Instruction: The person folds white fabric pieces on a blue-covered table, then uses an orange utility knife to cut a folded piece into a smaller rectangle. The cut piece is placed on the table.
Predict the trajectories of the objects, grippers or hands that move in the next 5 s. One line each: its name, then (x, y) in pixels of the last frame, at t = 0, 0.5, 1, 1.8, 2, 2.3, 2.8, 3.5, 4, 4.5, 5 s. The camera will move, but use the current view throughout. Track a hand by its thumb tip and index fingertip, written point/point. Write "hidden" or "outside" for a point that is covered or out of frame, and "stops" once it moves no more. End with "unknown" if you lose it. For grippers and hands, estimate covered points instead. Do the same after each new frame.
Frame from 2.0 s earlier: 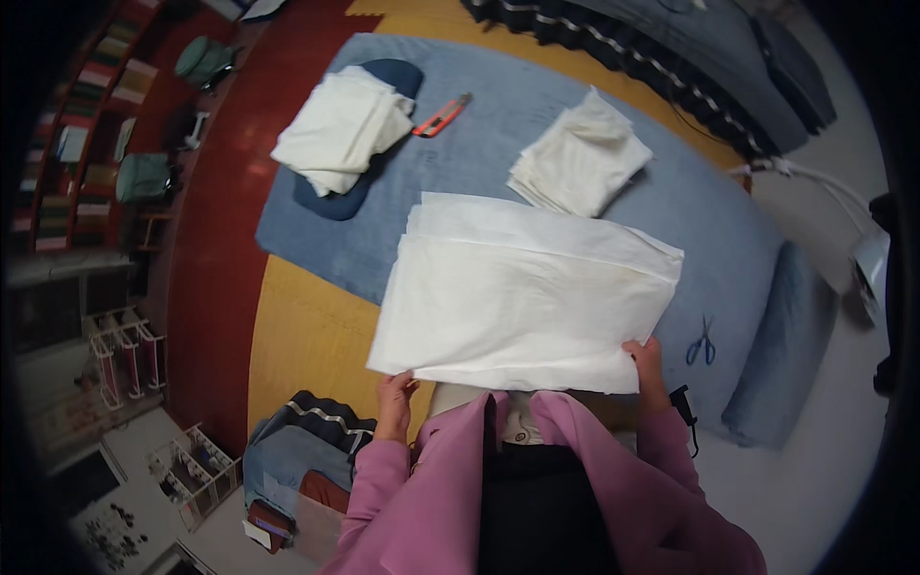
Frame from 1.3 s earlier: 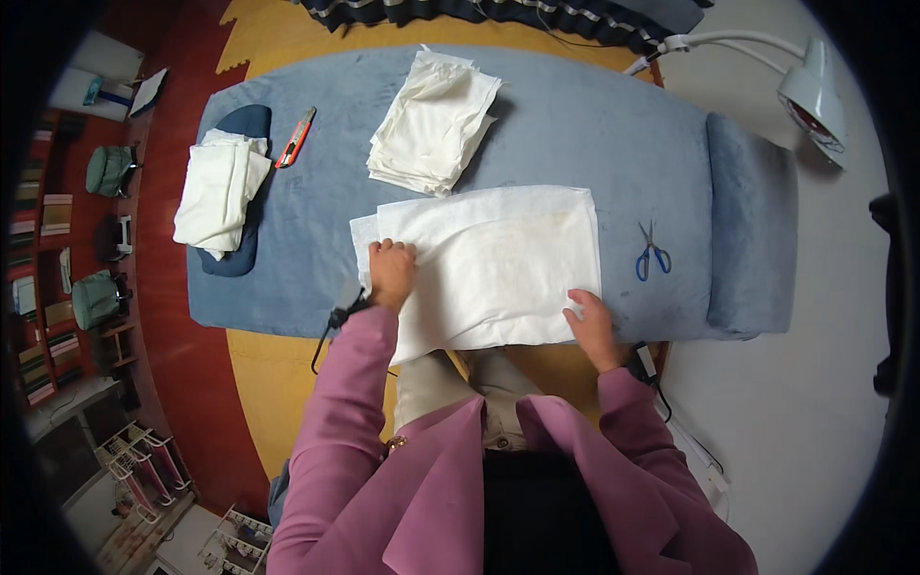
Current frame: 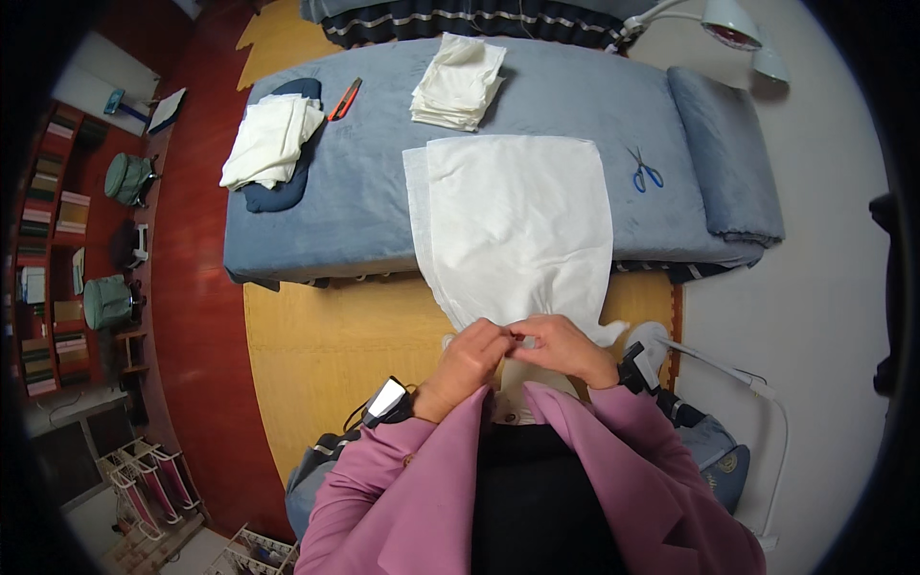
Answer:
white fabric sheet: (513, 233) (530, 226) (532, 223) (557, 262) (573, 262) (573, 280) (546, 330) (540, 257) (610, 252) (546, 260) (607, 294)
left hand: (498, 353)/(508, 344) (495, 350)/(499, 343) (495, 333)/(500, 335) (347, 355)/(354, 352) (325, 354)/(329, 356) (313, 374)/(318, 378) (328, 449)/(337, 452) (234, 272)/(229, 252) (612, 257)/(604, 181) (447, 264)/(415, 211) (581, 316)/(577, 317)
right hand: (514, 353)/(509, 331) (512, 345)/(504, 334) (523, 341)/(522, 336) (760, 263)/(752, 266) (782, 287)/(774, 294) (772, 338)/(763, 346) (726, 398)/(720, 406) (746, 217)/(740, 218) (629, 210)/(624, 203) (619, 245)/(613, 246) (607, 312)/(611, 304)

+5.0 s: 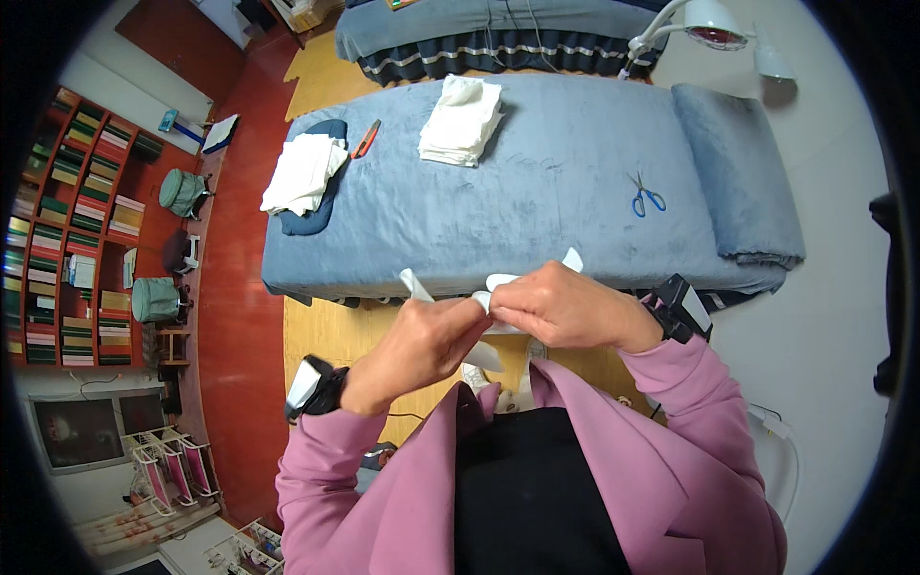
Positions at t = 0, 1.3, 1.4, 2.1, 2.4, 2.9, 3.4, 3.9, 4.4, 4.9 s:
white fabric sheet: (486, 305) (531, 271) (526, 260) (725, 169) (455, 117) (643, 139) (608, 151) stops
white fabric sheet: (302, 172) (302, 172) (302, 172) (302, 172) (302, 172) (302, 172) (302, 174) (308, 192) (399, 219) (447, 239)
left hand: (482, 327)/(475, 327) (507, 328)/(501, 300) (491, 323)/(494, 292) (257, 246)/(259, 255) (443, 150)/(448, 121) (381, 191)/(380, 192) (317, 186)/(314, 189) (304, 251)/(299, 244) (344, 294)/(349, 298) (382, 277)/(376, 285)
right hand: (497, 323)/(512, 317) (565, 306)/(558, 283) (573, 291)/(566, 278) (775, 149)/(768, 158) (531, 143)/(521, 145) (752, 110)/(747, 111) (527, 220)/(538, 197) (354, 168)/(354, 177) (443, 242)/(447, 237) (502, 269)/(509, 274)

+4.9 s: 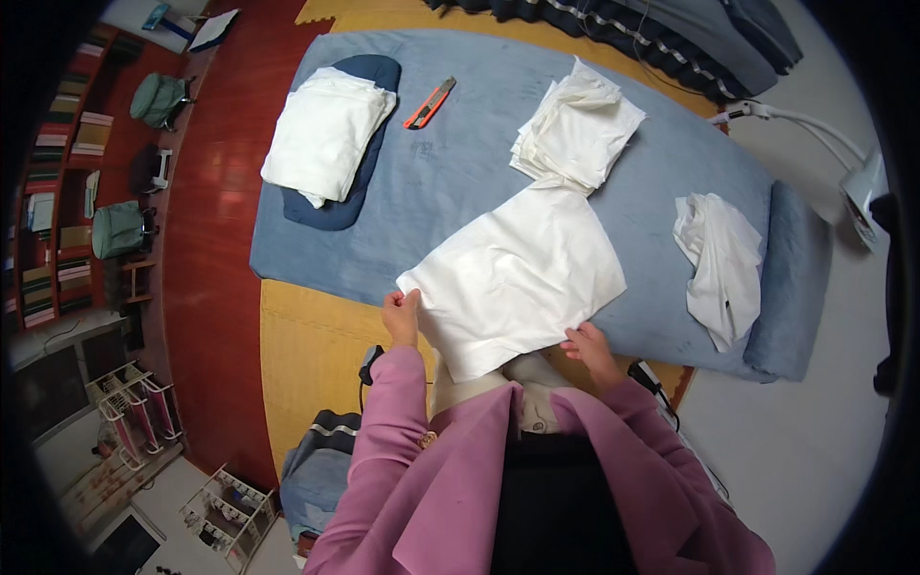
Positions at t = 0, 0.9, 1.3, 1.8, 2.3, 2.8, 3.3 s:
white fabric sheet: (515, 280) (555, 280) (557, 316) (541, 355) (553, 440) (559, 468) (582, 449)
left hand: (414, 290)/(404, 296) (481, 343)/(474, 342) (367, 347)/(370, 356) (423, 381)/(427, 377) (414, 401)/(423, 384) (204, 313)/(212, 305) (136, 278)/(144, 268)
right hand: (565, 330)/(567, 331) (540, 349)/(522, 338) (694, 374)/(689, 360) (591, 407)/(604, 388) (677, 419)/(675, 402) (824, 393)/(821, 374) (823, 363)/(820, 349)

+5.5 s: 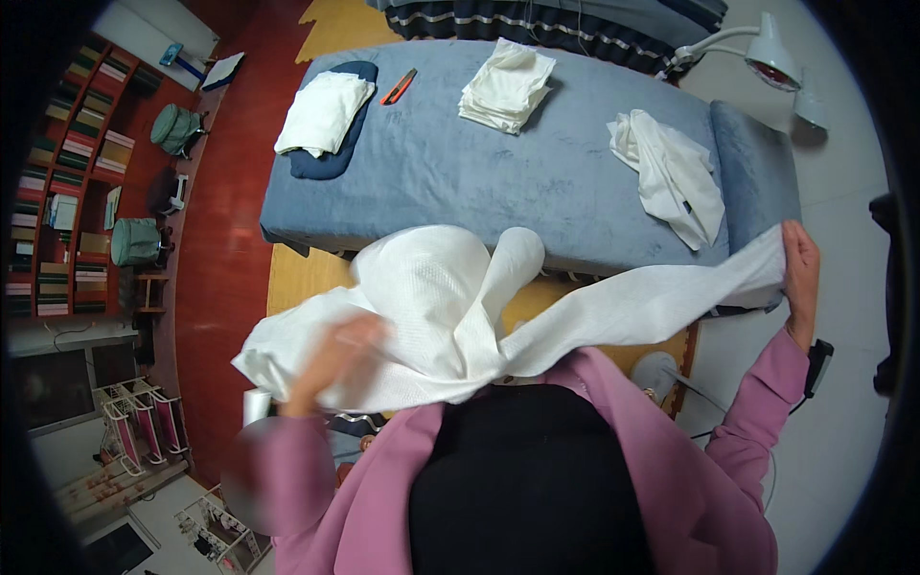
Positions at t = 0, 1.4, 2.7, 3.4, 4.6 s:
white fabric sheet: (460, 323) (720, 231) (730, 160) (674, 167) (674, 167)
folded white fabric rectangle: (323, 114) (323, 114) (323, 114) (308, 105) (391, 146)
left hand: (345, 342)/(350, 339) (207, 362)/(209, 369) (353, 158)/(347, 163) (315, 141)/(316, 143) (436, 208)/(435, 219)
right hand: (793, 231)/(785, 228) (797, 264)/(786, 266) (770, 194)/(760, 191) (401, 147)/(402, 150) (478, 196)/(472, 206)

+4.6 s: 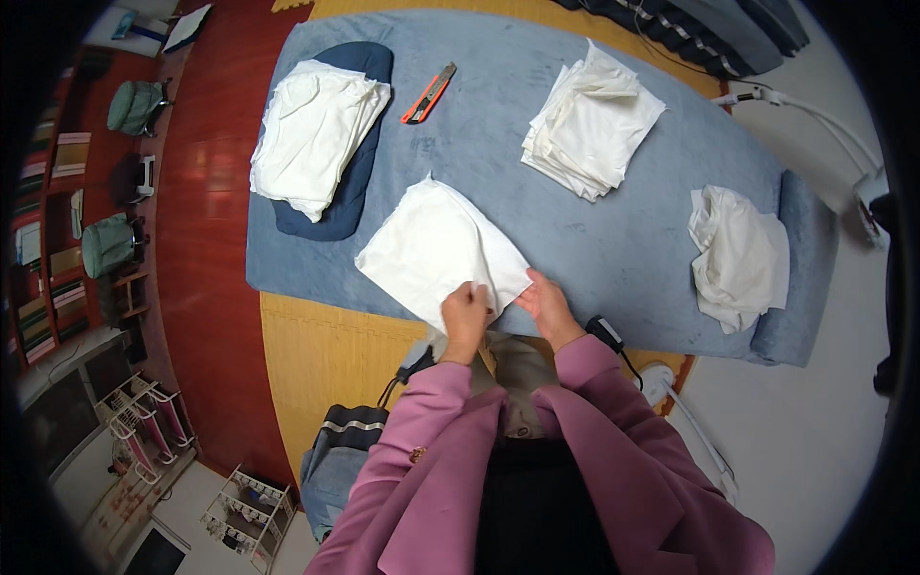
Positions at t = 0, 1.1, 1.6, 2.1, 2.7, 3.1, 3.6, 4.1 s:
folded white fabric rectangle: (438, 252) (501, 326) (512, 299) (507, 287) (441, 217) stops
white fabric with ragged edges: (316, 137) (316, 137) (316, 137) (316, 137) (312, 135) (390, 214) (494, 267) (481, 267)
left hand: (480, 288)/(476, 295) (360, 383)/(354, 365) (399, 355)/(401, 344) (385, 295)/(380, 291) (303, 180)/(306, 177) (387, 287)/(387, 279) (461, 336)/(460, 330) (543, 280)/(533, 286)
right hand: (530, 269)/(518, 271) (618, 253)/(613, 240) (605, 312)/(602, 308) (611, 315)/(614, 317) (599, 281)/(602, 275) (437, 208)/(420, 203) (555, 275)/(555, 268) (560, 277)/(550, 277)

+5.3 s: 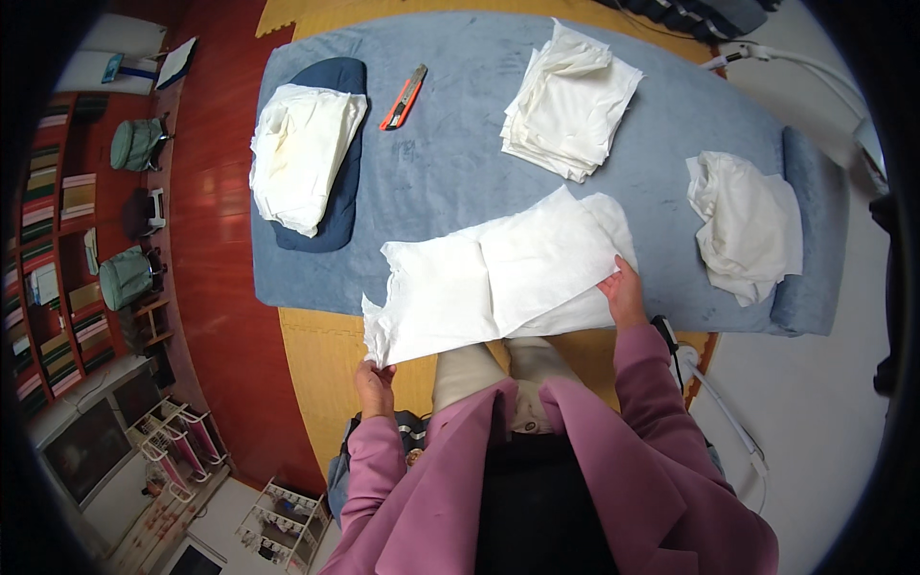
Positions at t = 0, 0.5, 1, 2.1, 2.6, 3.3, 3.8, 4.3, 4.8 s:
white fabric with ragged edges: (489, 280) (492, 276) (505, 272) (582, 234) (582, 232) (627, 241) (576, 95) stops
white fabric with yellow stain: (303, 154) (303, 154) (303, 154) (303, 154) (303, 154) (303, 154) (303, 154) (303, 154) (301, 134)
left hand: (364, 354)/(374, 350) (393, 320)/(389, 318) (395, 343)/(394, 337) (534, 244)/(531, 257) (554, 295)/(556, 277) (567, 261)/(577, 237) (540, 137)/(532, 138) (384, 169)/(372, 162) (321, 191)/(317, 181)
right hand: (618, 253)/(603, 252) (593, 261)/(576, 263) (611, 265)/(593, 258) (574, 285)/(572, 274) (582, 282)/(555, 277) (654, 246)/(662, 232) (576, 103)/(583, 86) (557, 108)/(570, 76) (474, 177)/(469, 152)

